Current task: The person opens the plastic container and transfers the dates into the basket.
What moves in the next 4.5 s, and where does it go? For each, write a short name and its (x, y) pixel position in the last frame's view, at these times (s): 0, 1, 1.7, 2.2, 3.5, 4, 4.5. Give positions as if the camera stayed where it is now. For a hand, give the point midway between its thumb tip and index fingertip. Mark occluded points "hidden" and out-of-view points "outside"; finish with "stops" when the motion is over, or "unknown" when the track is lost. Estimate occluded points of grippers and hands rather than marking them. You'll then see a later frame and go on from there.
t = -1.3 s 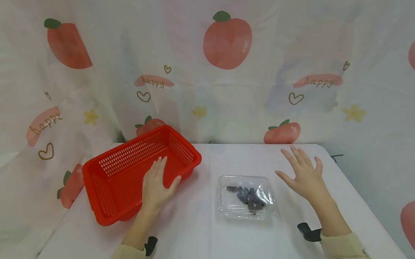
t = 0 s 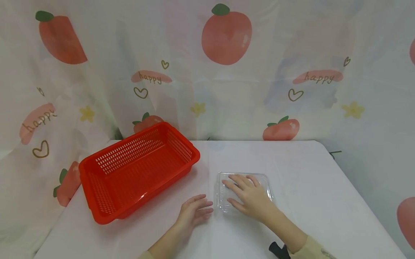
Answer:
left hand: (213, 197) (226, 207) (228, 208) (229, 209) stops
right hand: (233, 190) (228, 205) stops

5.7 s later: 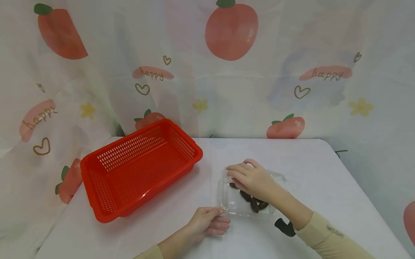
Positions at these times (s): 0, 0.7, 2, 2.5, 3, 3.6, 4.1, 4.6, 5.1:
right hand: (237, 175) (246, 148) (238, 148) (236, 149) (245, 140) (275, 150) (289, 171) (285, 185) (280, 191)

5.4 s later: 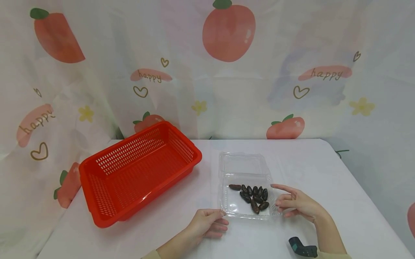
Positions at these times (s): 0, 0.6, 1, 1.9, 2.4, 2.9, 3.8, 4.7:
dark brown date: (245, 197) (245, 197) (245, 197) (245, 197) (246, 198) (246, 198) (247, 191) (206, 158)
left hand: (232, 214) (226, 193) (238, 186) (253, 194) (252, 194) (250, 195) (253, 191) (210, 160)

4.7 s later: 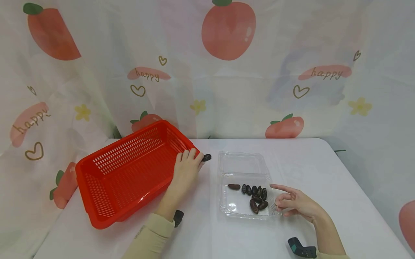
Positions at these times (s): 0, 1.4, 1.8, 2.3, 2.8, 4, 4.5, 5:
dark brown date: (206, 158) (177, 158) (176, 160) (176, 169) stops
left hand: (210, 160) (184, 158) (182, 161) (183, 158) (189, 149) (236, 181) (241, 188) (241, 187)

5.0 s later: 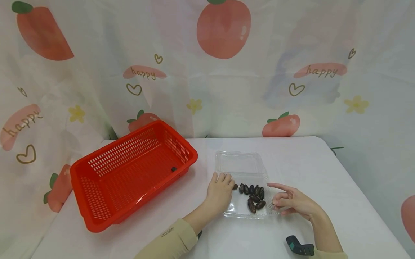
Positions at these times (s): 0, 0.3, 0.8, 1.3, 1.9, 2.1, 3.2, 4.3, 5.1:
reddish-brown date: (234, 186) (234, 186) (234, 186) (234, 186) (235, 187) (235, 188) (236, 189) (239, 182) (210, 158)
left hand: (239, 186) (237, 187) (238, 187) (237, 186) (237, 187) (237, 187) (239, 188) (241, 184) (212, 163)

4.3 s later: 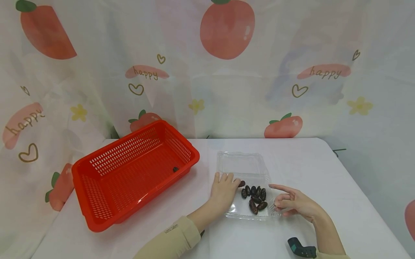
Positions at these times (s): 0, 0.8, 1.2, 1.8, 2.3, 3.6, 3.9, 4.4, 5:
reddish-brown date: (241, 183) (211, 159) (184, 153) (165, 159) (160, 165) hidden (160, 176) stops
left hand: (242, 185) (214, 163) (189, 157) (170, 162) (167, 165) (181, 158) (207, 167) (241, 188) (259, 202)

